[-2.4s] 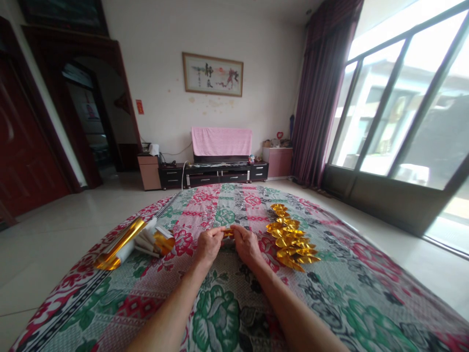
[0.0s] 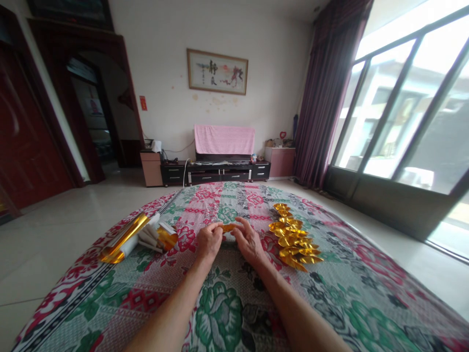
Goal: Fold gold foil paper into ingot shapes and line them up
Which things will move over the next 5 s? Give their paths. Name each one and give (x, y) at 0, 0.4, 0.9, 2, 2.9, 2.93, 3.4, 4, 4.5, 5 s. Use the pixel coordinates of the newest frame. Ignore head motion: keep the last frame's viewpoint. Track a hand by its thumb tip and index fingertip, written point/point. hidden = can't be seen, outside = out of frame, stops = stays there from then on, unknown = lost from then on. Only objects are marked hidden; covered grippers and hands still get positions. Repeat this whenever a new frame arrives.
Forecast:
right hand: (235, 229)/(234, 219) (237, 230)/(232, 229) stops

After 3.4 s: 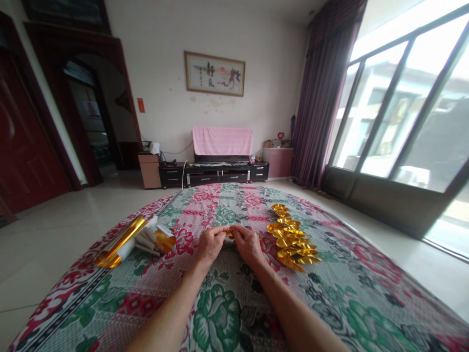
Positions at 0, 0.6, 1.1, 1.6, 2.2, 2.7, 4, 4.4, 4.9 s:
folded gold foil ingot: (229, 234) (229, 234) (228, 233) (228, 230) (232, 225) (231, 226) (264, 218) (271, 221) (273, 223)
left hand: (223, 232)/(228, 227) (225, 232)/(230, 228) (223, 231)/(228, 227) (220, 229)/(222, 222) (218, 225)/(221, 220) (224, 230)/(227, 225) (257, 219)/(262, 218) (262, 221)/(268, 221) (265, 222)/(271, 222)

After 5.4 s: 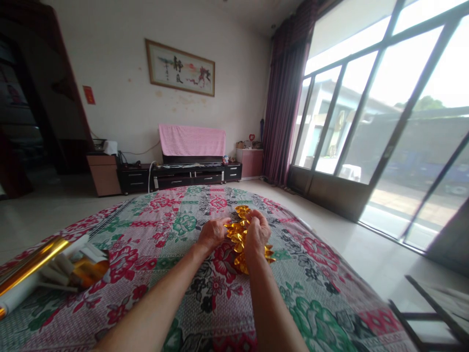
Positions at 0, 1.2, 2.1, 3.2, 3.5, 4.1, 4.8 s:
gold foil paper sheet: hidden hidden hidden (102, 264) (102, 269) (125, 267) (181, 255)
left hand: (223, 226)/(231, 220) (124, 241)/(136, 231) (75, 246)/(82, 227) (83, 247)/(91, 230) (83, 247)/(91, 230) (88, 246)/(95, 228) (171, 251)/(177, 243)
right hand: (254, 219)/(251, 212) (181, 250)/(174, 251) (104, 262)/(113, 260) (114, 261)/(109, 268) (117, 263)/(110, 270) (142, 263)/(129, 258) (191, 255)/(187, 244)

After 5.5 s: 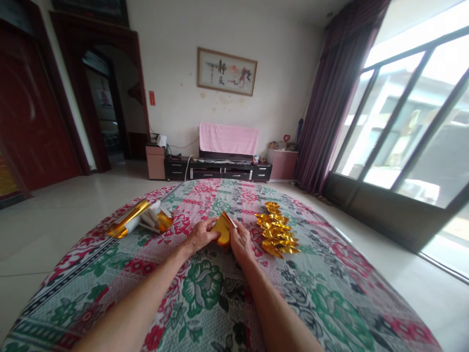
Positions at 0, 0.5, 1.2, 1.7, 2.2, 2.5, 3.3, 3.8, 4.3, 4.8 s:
gold foil paper sheet: (223, 229) (224, 227) (224, 226) (225, 226) (225, 221) (227, 219) (219, 223) (221, 222) (222, 223) (217, 226)
left hand: (222, 233)/(224, 219) (222, 238)/(227, 223) (220, 238)/(223, 234) (219, 232)/(222, 231) (219, 230)/(222, 224) (220, 226)/(219, 215) (219, 220)/(222, 217) (218, 220)/(220, 213) (220, 223)/(219, 213) (216, 220)/(218, 220)
right hand: (233, 226)/(226, 222) (233, 223)/(228, 231) (231, 221)/(224, 224) (231, 220)/(226, 224) (234, 219)/(228, 220) (233, 220)/(228, 220) (224, 226)/(227, 216) (226, 222)/(234, 212) (226, 224)/(231, 213) (225, 225)/(227, 215)

